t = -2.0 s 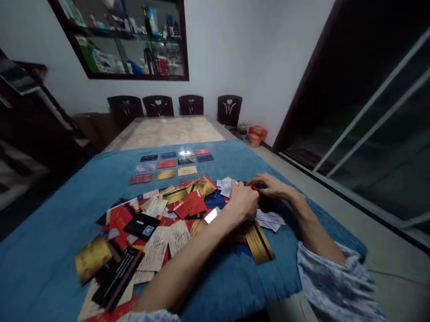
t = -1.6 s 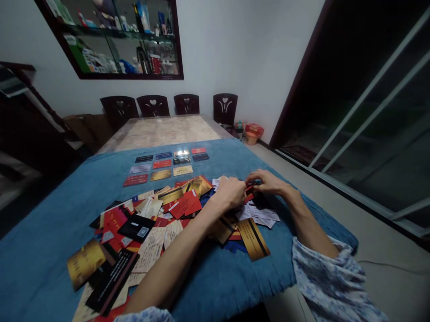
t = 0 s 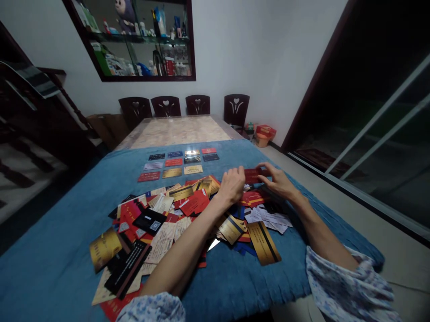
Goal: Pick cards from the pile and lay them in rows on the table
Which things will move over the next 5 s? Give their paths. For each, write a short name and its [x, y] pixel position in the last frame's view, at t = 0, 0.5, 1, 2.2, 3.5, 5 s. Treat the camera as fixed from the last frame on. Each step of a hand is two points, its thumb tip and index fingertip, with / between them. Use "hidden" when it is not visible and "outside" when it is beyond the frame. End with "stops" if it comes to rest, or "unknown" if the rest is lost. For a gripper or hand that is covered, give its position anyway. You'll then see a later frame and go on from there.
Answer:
dark red card with gold lettering: [253, 175] [249, 176] [246, 179] [211, 179] [148, 178] [146, 179]
left hand: [241, 182]/[241, 175] [237, 182]/[239, 175] [233, 184]/[237, 178] [202, 187]/[204, 179] [141, 187]/[148, 180] [140, 186]/[147, 183]
right hand: [257, 178]/[255, 171] [254, 184]/[251, 171] [253, 186]/[247, 173] [219, 187]/[216, 174] [160, 185]/[161, 178] [158, 182]/[158, 176]

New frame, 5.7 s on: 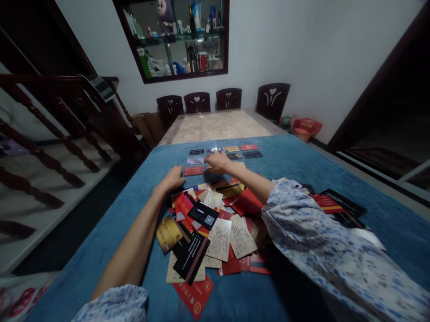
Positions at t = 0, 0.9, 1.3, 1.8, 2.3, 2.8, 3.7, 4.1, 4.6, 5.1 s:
gold card with black stripe: [230, 190] [230, 190] [231, 192] [234, 191] [235, 190] [237, 187] [235, 179] [234, 178] [230, 180] [227, 184]
left hand: [183, 180]/[185, 175] [211, 188]/[211, 188] [225, 197]/[224, 195] [228, 197]/[226, 197] [224, 199]/[226, 200] [225, 192]/[228, 195] [222, 187]/[228, 190] [215, 180]/[224, 178] [222, 183]/[226, 181] [215, 187]/[221, 182]
right hand: [207, 171]/[207, 168] [235, 189]/[232, 182] [236, 195]/[232, 188] [240, 195]/[234, 188] [242, 195]/[236, 190] [245, 189]/[237, 190] [240, 176]/[238, 177] [233, 176]/[229, 175] [226, 183]/[227, 180] [237, 180]/[230, 176]

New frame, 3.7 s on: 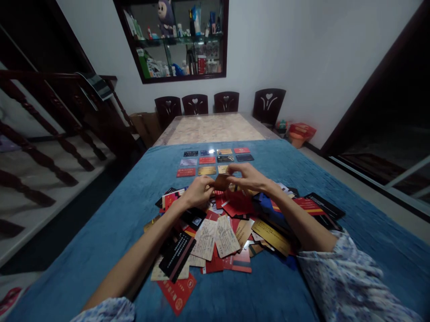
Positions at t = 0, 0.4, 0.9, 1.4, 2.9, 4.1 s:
gold card with black stripe: [222, 182] [222, 181] [218, 182] [216, 186] [215, 179] [205, 168]
left hand: [211, 188]/[217, 192] [205, 182]/[214, 180] [212, 185]/[215, 183] [206, 189]/[212, 184] [205, 187]/[209, 174] [198, 176]/[203, 169]
right hand: [228, 178]/[227, 179] [222, 179]/[219, 177] [215, 185]/[217, 182] [227, 182]/[220, 178] [224, 186]/[222, 173] [214, 175]/[213, 171]

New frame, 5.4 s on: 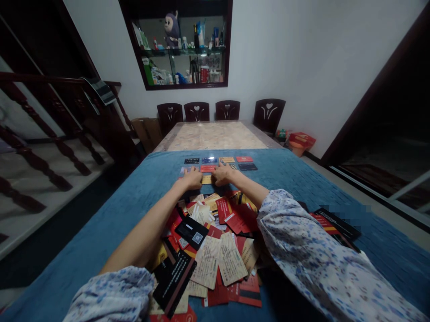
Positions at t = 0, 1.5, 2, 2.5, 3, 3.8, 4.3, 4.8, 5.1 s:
red card with round emblem: [243, 219] [240, 218] [240, 218] [240, 214] [237, 206] [236, 201] [233, 199] [232, 207] [233, 207]
left hand: [198, 185]/[201, 182] [234, 221]/[230, 217] [239, 235]/[234, 226] [234, 227]/[237, 227] [222, 212]/[230, 213] [224, 211]/[232, 213] [229, 210]/[235, 203] [225, 214]/[232, 215] [219, 214]/[225, 215]
right hand: [216, 183]/[214, 179] [246, 213]/[240, 208] [247, 220]/[238, 212] [246, 219]/[240, 213] [247, 207]/[242, 207] [249, 200]/[246, 200] [247, 200]/[236, 197] [239, 209]/[230, 204] [250, 205]/[241, 201]

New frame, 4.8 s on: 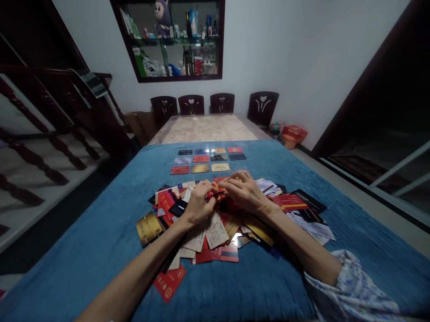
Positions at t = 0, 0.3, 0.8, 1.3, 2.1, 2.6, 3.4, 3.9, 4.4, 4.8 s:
red card with round emblem: [219, 191] [220, 191] [219, 189] [221, 187] [222, 184] [231, 175] [237, 154] [238, 147] stops
left hand: [213, 196]/[218, 196] [208, 196]/[212, 197] [207, 194]/[213, 185] [208, 194]/[214, 186] [213, 194]/[217, 180] [223, 184]/[226, 175] [229, 163]/[230, 158] [231, 153]/[231, 150] stops
right hand: [224, 191]/[216, 187] [234, 188]/[226, 185] [231, 189]/[222, 184] [232, 192]/[223, 181] [233, 188]/[225, 176] [241, 182]/[233, 169] [243, 161]/[242, 158] [242, 153]/[241, 150] stops

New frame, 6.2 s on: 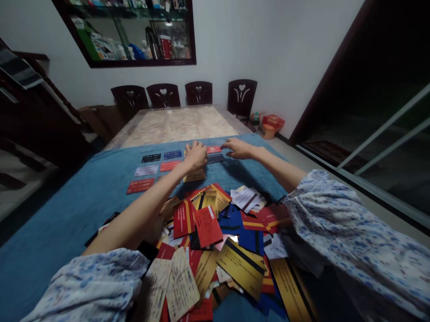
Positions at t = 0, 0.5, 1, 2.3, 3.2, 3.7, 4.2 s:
red card with white signature strip: [208, 226] [208, 226] [208, 226] [207, 229] [205, 217] stops
left hand: [206, 155]/[207, 154] [205, 178]/[207, 174] [197, 218]/[200, 213] [211, 242]/[211, 227] [187, 225]/[198, 209] stops
right hand: [227, 154]/[220, 149] [229, 178]/[220, 175] [221, 210]/[204, 212] [221, 221]/[212, 224] [220, 214]/[210, 210] [221, 216]/[208, 210] [220, 218]/[207, 206]

